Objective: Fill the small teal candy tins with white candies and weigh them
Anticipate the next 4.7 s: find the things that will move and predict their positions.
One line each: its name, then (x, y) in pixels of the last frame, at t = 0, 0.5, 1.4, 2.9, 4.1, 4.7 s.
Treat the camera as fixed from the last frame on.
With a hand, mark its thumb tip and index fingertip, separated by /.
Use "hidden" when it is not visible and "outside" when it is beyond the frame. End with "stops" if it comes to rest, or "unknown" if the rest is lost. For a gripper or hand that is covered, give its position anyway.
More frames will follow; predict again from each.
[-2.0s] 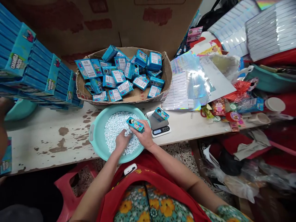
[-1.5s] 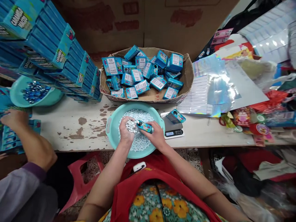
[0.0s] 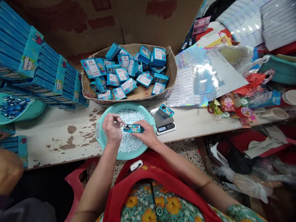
teal candy tin: (132, 129) (138, 120) (132, 130) (134, 133) (77, 126) (77, 127)
left hand: (112, 114)/(118, 116) (142, 135)/(142, 130) (113, 117)/(116, 120) (121, 116)/(123, 118) (77, 125)/(68, 124) (142, 143)/(147, 135)
right hand: (132, 133)/(132, 125) (136, 124)/(139, 116) (129, 135)/(129, 127) (133, 138)/(135, 129) (175, 119)/(180, 113) (185, 94)/(189, 89)

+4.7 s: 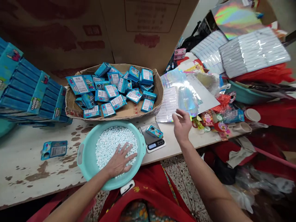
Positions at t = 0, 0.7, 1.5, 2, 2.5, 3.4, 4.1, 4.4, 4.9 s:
teal candy tin: (149, 96) (151, 87) (127, 152) (119, 147) (120, 148) (117, 155) (119, 154) (120, 153) (125, 145)
left hand: (132, 164)/(138, 154) (112, 141)/(113, 140) (100, 143)/(101, 145) (109, 144)/(110, 146) unknown
right hand: (172, 114)/(175, 109) (151, 90)/(156, 85) (126, 155)/(129, 145) (123, 155)/(128, 141) (111, 164)/(123, 136) (116, 159)/(116, 149) (117, 157)/(118, 149) (120, 156)/(120, 147) (123, 149)/(126, 140)

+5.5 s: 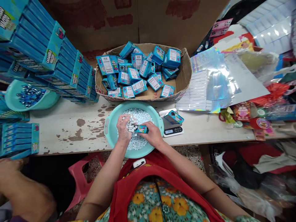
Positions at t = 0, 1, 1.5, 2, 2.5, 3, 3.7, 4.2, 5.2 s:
teal candy tin: (174, 118) (174, 118) (174, 118) (174, 118) (174, 118) (176, 116) (146, 124) (176, 116) (174, 115)
teal candy tin: (141, 129) (142, 126) (141, 127) (149, 131) (200, 128) stops
teal candy tin: (139, 87) (139, 87) (139, 87) (139, 87) (139, 87) (139, 87) (139, 87) (139, 87) (146, 122)
left hand: (129, 117)/(128, 118) (128, 109)/(128, 112) (127, 109)/(130, 115) (124, 107)/(128, 115) (143, 126)/(141, 126) (138, 117)/(137, 122) (128, 106)/(134, 116) (136, 104)/(134, 103) (133, 112)/(133, 108)
right hand: (141, 132)/(141, 126) (142, 129)/(142, 122) (141, 129)/(141, 123) (149, 137)/(152, 128) (200, 129)/(208, 128) (176, 118)/(181, 114) (144, 127)/(146, 120) (176, 119)/(179, 114) (149, 122)/(153, 116)

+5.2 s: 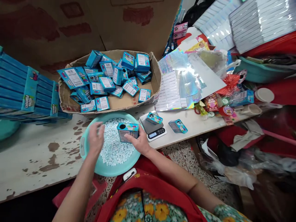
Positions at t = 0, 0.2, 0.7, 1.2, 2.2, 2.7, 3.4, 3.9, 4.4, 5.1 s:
teal candy tin: (128, 131) (130, 131) (129, 132) (122, 142) (122, 137) (128, 139) (126, 138) (123, 138) (122, 140) (122, 136)
left hand: (108, 127)/(109, 122) (127, 131)/(125, 127) (117, 141)/(115, 144) (94, 136)/(98, 137) (97, 134)/(101, 134) (116, 142)/(110, 141) (103, 137)/(104, 138) (94, 131)/(96, 132) (92, 131)/(97, 131) (94, 129)/(101, 132)
right hand: (124, 136)/(128, 128) (127, 137)/(132, 130) (123, 140)/(127, 131) (113, 151)/(114, 143) (115, 148)/(115, 140) (123, 146)/(124, 138) (122, 144)/(121, 138) (113, 147)/(115, 139) (114, 147)/(114, 138) (115, 145)/(114, 137)

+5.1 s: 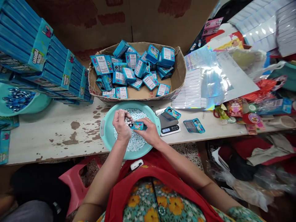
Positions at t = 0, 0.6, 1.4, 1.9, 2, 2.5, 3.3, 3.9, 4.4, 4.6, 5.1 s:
teal candy tin: (171, 114) (171, 114) (173, 111) (150, 117) (149, 120) (135, 134) (153, 130) (197, 132) (205, 132) (212, 133) (209, 134)
teal candy tin: (137, 126) (138, 135) (184, 135) (170, 116) stops
left hand: (122, 111)/(126, 115) (131, 129)/(133, 126) (168, 113)/(172, 107) (150, 123)/(145, 114) (145, 123)/(142, 116) (128, 122)/(129, 124) (137, 126)/(136, 127) (172, 108)/(175, 110) (170, 107)/(173, 107) (148, 123)/(148, 120) (140, 129)/(139, 130)
right hand: (135, 130)/(135, 123) (142, 141)/(144, 130) (189, 135)/(193, 131) (166, 121)/(175, 108) (155, 127)/(159, 114) (133, 136)/(138, 129) (155, 137)/(159, 128) (195, 137)/(199, 133) (201, 137)/(206, 133) (205, 139)/(211, 134) (204, 139)/(209, 135)

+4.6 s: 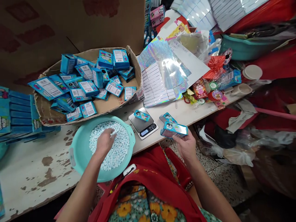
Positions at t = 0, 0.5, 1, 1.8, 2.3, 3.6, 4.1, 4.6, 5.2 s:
teal candy tin: (174, 129) (166, 139) (175, 136) (180, 124) (170, 125) (18, 182) stops
teal candy tin: (167, 118) (167, 118) (167, 118) (167, 118) (167, 118) (167, 118) (167, 118) (165, 116) (140, 119)
teal candy tin: (142, 116) (142, 116) (142, 116) (142, 116) (142, 116) (142, 116) (142, 117) (37, 169) (43, 173)
left hand: (119, 135)/(119, 132) (111, 145)/(112, 146) (114, 137)/(113, 138) (140, 114)/(139, 113) (123, 133)/(125, 127) (68, 149)/(70, 143) (138, 122)/(142, 113) (48, 171)/(31, 173) (72, 154)/(67, 150)
right hand: (172, 136)/(178, 128) (169, 137)/(175, 130) (172, 137)/(177, 130) (174, 132)/(179, 125) (169, 132)/(175, 125) (161, 136)/(164, 131) (168, 136)/(171, 133) (159, 120)/(167, 115) (157, 122)/(161, 115)

